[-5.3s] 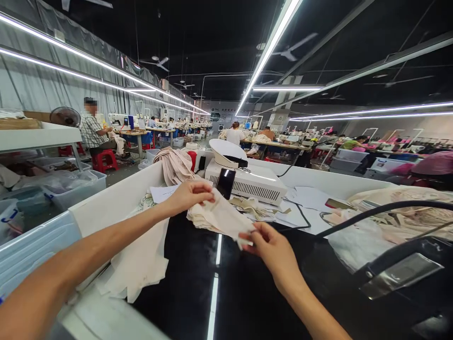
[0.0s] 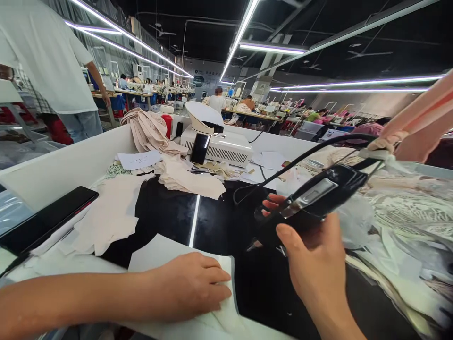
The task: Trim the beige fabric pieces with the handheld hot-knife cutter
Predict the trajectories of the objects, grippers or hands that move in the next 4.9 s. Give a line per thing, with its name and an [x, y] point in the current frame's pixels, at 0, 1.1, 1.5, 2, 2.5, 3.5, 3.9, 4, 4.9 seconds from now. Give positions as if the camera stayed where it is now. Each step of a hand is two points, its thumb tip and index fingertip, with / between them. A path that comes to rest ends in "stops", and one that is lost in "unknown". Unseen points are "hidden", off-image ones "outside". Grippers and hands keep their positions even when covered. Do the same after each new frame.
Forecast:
black handheld hot-knife cutter: [311, 203] [317, 213] [315, 212] [311, 214] [310, 215] [311, 214] [308, 213] [308, 214] [296, 216]
pale beige curved fabric piece: [180, 264] [176, 268] [176, 267] [175, 268] [175, 268] [175, 267] [173, 267] [173, 267] [169, 262]
left hand: [218, 303]/[215, 301] [233, 288]/[226, 283] [231, 283]/[227, 282] [225, 286]/[226, 286] [224, 287]/[227, 285] [225, 287]/[227, 283] [225, 287]/[226, 284] [225, 288]/[226, 287] [228, 289]/[226, 283]
right hand: [270, 213]/[287, 202] [275, 212]/[292, 204] [279, 212]/[288, 202] [273, 215]/[285, 204] [274, 215]/[286, 204] [274, 214]/[286, 203] [272, 212]/[285, 205] [271, 213]/[285, 204] [264, 214]/[273, 209]

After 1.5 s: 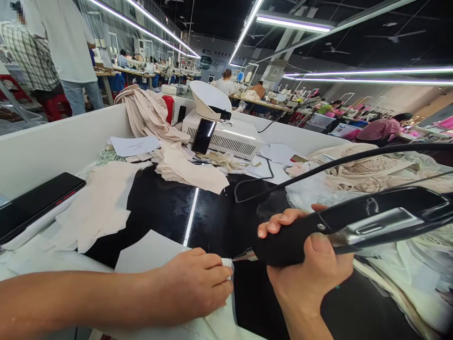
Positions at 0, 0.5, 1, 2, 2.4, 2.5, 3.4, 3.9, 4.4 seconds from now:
black handheld hot-knife cutter: [354, 225] [347, 226] [347, 228] [350, 228] [344, 225] [343, 226] [324, 227] [321, 227] [404, 254]
pale beige curved fabric piece: [170, 264] [169, 263] [170, 264] [169, 263] [168, 263] [167, 263] [163, 258] [162, 258] [189, 251]
left hand: [229, 286]/[225, 283] [222, 287]/[223, 286] [221, 289]/[224, 285] [222, 289]/[224, 283] [222, 288]/[222, 284] [221, 289]/[222, 287] [225, 291]/[223, 283] [226, 292]/[223, 283] [204, 235]/[208, 236]
right hand: [302, 220]/[311, 207] [293, 223]/[307, 209] [296, 223]/[309, 209] [296, 222]/[309, 208] [292, 219]/[307, 209] [291, 221]/[307, 208] [281, 220]/[291, 214] [274, 218]/[289, 208] [327, 237]/[348, 227]

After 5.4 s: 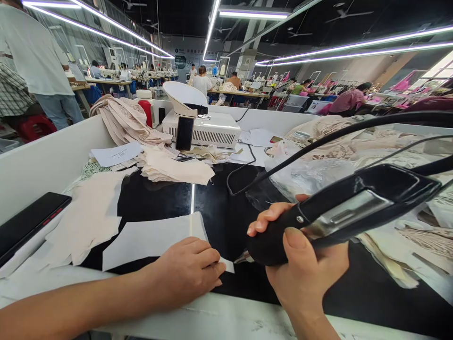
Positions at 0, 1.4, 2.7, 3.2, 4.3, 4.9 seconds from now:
black handheld hot-knife cutter: [333, 215] [345, 225] [316, 212] [318, 214] [323, 228] [334, 231]
left hand: [225, 277]/[220, 269] [223, 279]/[219, 270] [222, 279]/[216, 274] [223, 279]/[215, 276] [220, 275]/[217, 273] [220, 275]/[211, 274]
right hand: [279, 216]/[296, 202] [289, 222]/[303, 205] [267, 213]/[289, 196] [266, 211]/[289, 197] [269, 223]/[287, 208] [275, 223]/[298, 209]

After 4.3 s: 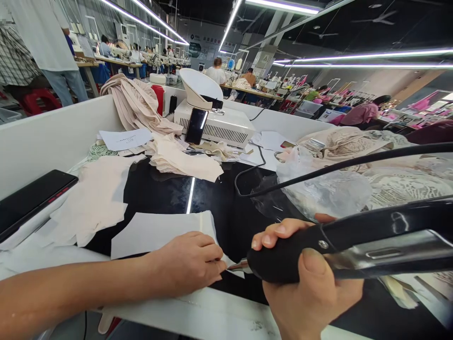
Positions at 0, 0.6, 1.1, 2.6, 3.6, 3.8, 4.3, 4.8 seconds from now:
black handheld hot-knife cutter: [361, 246] [370, 250] [375, 236] [316, 213] [322, 224] [324, 227] [311, 222] [322, 227]
pale beige curved fabric piece: [171, 231] [171, 230] [205, 237] [189, 262] [183, 268] [183, 268] [185, 268] [188, 268]
left hand: [221, 271]/[217, 269] [220, 271]/[212, 269] [204, 232]/[204, 238] [214, 267]/[226, 247] [212, 265]/[239, 245] [209, 268]/[239, 245] [210, 269]/[243, 245] [215, 258]/[232, 239]
right hand: [296, 232]/[313, 217] [300, 232]/[324, 220] [316, 220]/[330, 223] [280, 211]/[292, 210] [277, 220]/[285, 215] [275, 223]/[281, 218] [270, 219]/[274, 212] [270, 224]/[279, 216]

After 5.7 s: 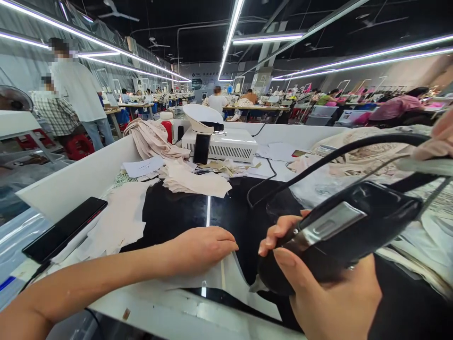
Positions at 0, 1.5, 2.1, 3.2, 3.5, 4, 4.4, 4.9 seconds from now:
black handheld hot-knife cutter: [336, 231] hidden [293, 199] [293, 208] [312, 210] [306, 212] [302, 212] [313, 220]
pale beige curved fabric piece: [216, 277] [216, 281] [209, 279] [208, 280] [209, 281] stops
left hand: [222, 251]/[236, 252] [220, 258]/[223, 257] [219, 256]/[226, 254] [216, 257]/[225, 258] [221, 259]/[227, 256] [225, 270]/[226, 270] stops

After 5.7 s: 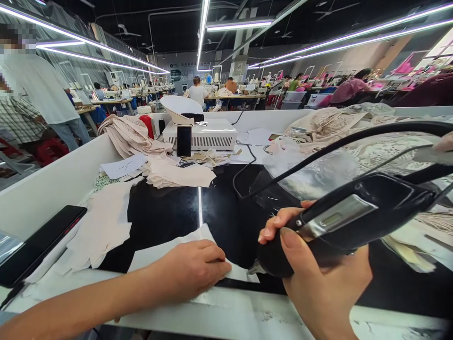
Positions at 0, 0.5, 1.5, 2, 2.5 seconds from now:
black handheld hot-knife cutter: [340, 220] [335, 210] [281, 202] [287, 192] [286, 162]
pale beige curved fabric piece: [188, 248] [189, 252] [189, 258] [197, 265] [202, 271]
left hand: [224, 272]/[224, 274] [225, 277]/[231, 278] [227, 280]/[233, 280] [203, 234]/[200, 233] [208, 242]/[203, 241]
right hand: [270, 219]/[300, 210] [271, 211]/[297, 202] [245, 203]/[267, 198] [253, 203]/[269, 195] [342, 249]/[334, 230]

